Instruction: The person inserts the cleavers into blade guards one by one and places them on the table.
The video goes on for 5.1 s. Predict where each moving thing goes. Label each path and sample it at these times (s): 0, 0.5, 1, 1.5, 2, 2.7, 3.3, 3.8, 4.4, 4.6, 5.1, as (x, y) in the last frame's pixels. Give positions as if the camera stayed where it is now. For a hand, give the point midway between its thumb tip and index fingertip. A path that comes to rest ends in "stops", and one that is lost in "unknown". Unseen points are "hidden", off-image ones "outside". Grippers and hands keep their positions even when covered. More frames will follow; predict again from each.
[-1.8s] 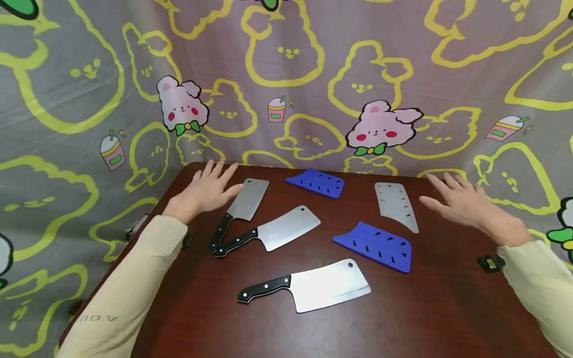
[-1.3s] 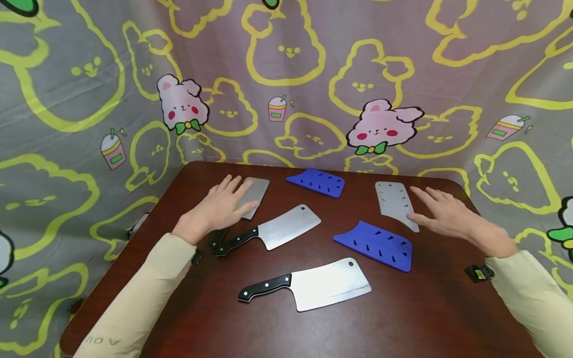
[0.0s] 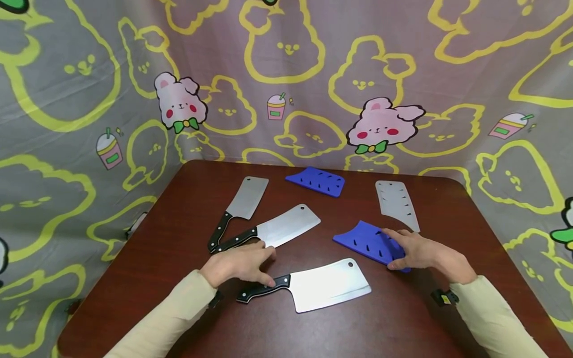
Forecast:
large steel cleaver with black handle: (313, 286) (313, 287) (310, 283) (307, 266) (302, 215) (304, 188) (301, 173) stops
large blue blade guard: (377, 245) (377, 244) (374, 241) (377, 232) (387, 204) (398, 181) (404, 180) stops
left hand: (275, 274) (274, 284) (272, 277) (275, 251) (262, 213) (269, 196) (266, 190) stops
right hand: (385, 250) (385, 248) (388, 243) (392, 233) (400, 197) (425, 165) (435, 154) (438, 153) stops

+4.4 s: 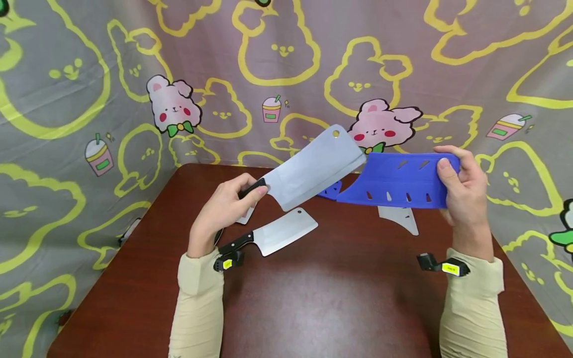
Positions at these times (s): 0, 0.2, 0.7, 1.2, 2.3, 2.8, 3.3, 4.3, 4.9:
large steel cleaver with black handle: (297, 177) (299, 178) (298, 178) (298, 180) (301, 216) (303, 224) (307, 223) (315, 216) (334, 212)
large blue blade guard: (403, 181) (403, 182) (403, 181) (403, 182) (410, 199) (386, 207) (393, 206) (403, 199) (359, 208)
left hand: (261, 194) (262, 194) (261, 195) (263, 198) (268, 223) (274, 225) (276, 221) (286, 217) (302, 217)
right hand: (439, 155) (439, 154) (439, 156) (439, 156) (440, 164) (411, 171) (422, 168) (433, 165) (385, 174)

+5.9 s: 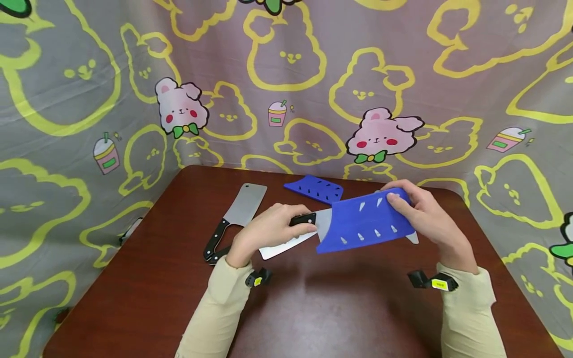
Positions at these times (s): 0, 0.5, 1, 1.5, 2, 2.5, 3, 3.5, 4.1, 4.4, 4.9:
large steel cleaver with black handle: (344, 224) (336, 245) (343, 262) (346, 272) stops
large blue blade guard: (368, 221) (355, 244) (362, 261) (366, 271) stops
translucent white blade guard: (412, 238) (412, 238) (412, 238) (412, 238) (412, 238) (412, 238) (412, 238) (396, 210) (396, 212) (398, 225) (399, 228)
left hand: (312, 228) (305, 249) (315, 265) (320, 264) (297, 248) (253, 245) (237, 244) (236, 250) (235, 251) (235, 252) (236, 257)
right hand: (384, 195) (369, 225) (372, 243) (373, 241) (386, 230) (400, 220) (396, 223) (396, 228) (401, 232) (398, 240) (391, 218)

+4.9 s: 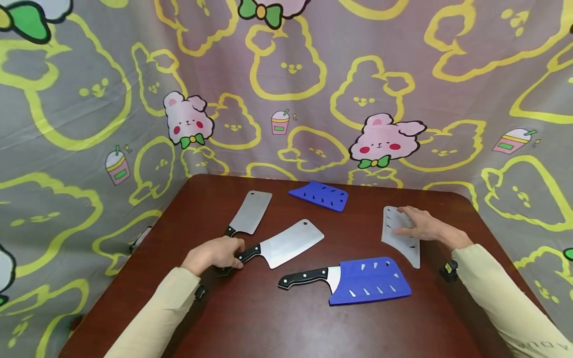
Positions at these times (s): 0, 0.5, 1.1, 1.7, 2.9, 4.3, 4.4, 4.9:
medium steel cleaver with black handle: (278, 248) (278, 248) (275, 249) (273, 236) (301, 206) (315, 203) (316, 202) (320, 197)
translucent white blade guard: (401, 233) (404, 243) (421, 253) (433, 246) (419, 203) (413, 192) (415, 191) (418, 188)
left hand: (242, 262) (242, 263) (241, 262) (239, 244) (261, 217) (273, 215) (274, 216) (281, 213)
right hand: (396, 222) (404, 226) (430, 242) (442, 218) (448, 177) (451, 169) (455, 169) (462, 168)

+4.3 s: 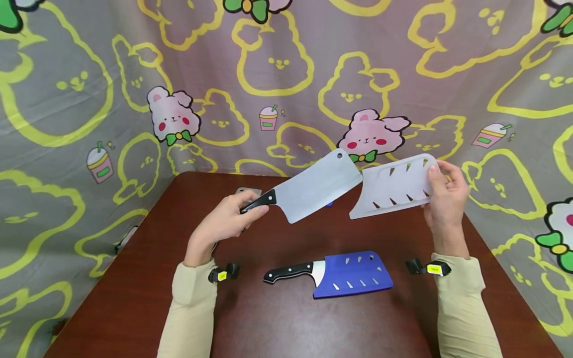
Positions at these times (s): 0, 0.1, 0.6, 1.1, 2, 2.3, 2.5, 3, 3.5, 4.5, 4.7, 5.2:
medium steel cleaver with black handle: (302, 194) (304, 193) (307, 189) (319, 214) (332, 216) (338, 210) (338, 211) (332, 209) (322, 214) (319, 229) (319, 231) (321, 239)
translucent white blade guard: (397, 185) (400, 184) (402, 181) (419, 186) (395, 193) (363, 201) (359, 201) (354, 201) (343, 208) (338, 226) (337, 228) (337, 236)
left hand: (263, 211) (263, 211) (270, 208) (282, 219) (292, 219) (301, 217) (302, 217) (297, 218) (280, 218) (283, 232) stops
right hand: (434, 163) (437, 163) (443, 162) (461, 159) (432, 162) (401, 169) (399, 171) (384, 174) (366, 187) (354, 210) stops

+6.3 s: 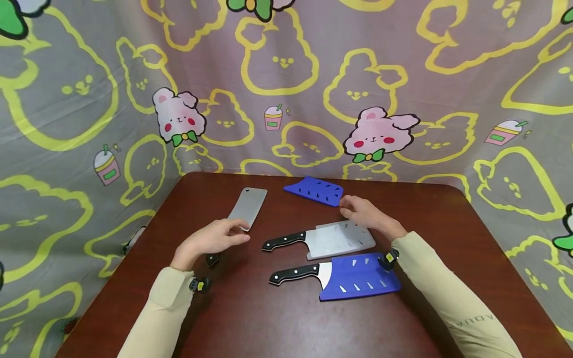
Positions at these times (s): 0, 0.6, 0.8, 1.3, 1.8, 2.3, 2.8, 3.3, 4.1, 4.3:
small steel cleaver with black handle: (241, 215) (241, 215) (239, 219) (239, 219) (242, 220) (241, 221) (247, 215) (259, 212) (284, 198) (288, 197)
small blue blade guard: (317, 191) (317, 191) (317, 191) (322, 200) (322, 203) (322, 200) (327, 195) (340, 190) (371, 191) (379, 191)
left hand: (247, 235) (230, 237) (225, 240) (225, 240) (219, 244) (216, 249) (217, 235) (226, 227) (245, 215) (247, 214)
right hand: (339, 209) (332, 205) (331, 205) (330, 214) (334, 205) (335, 205) (337, 197) (349, 183) (398, 170) (410, 171)

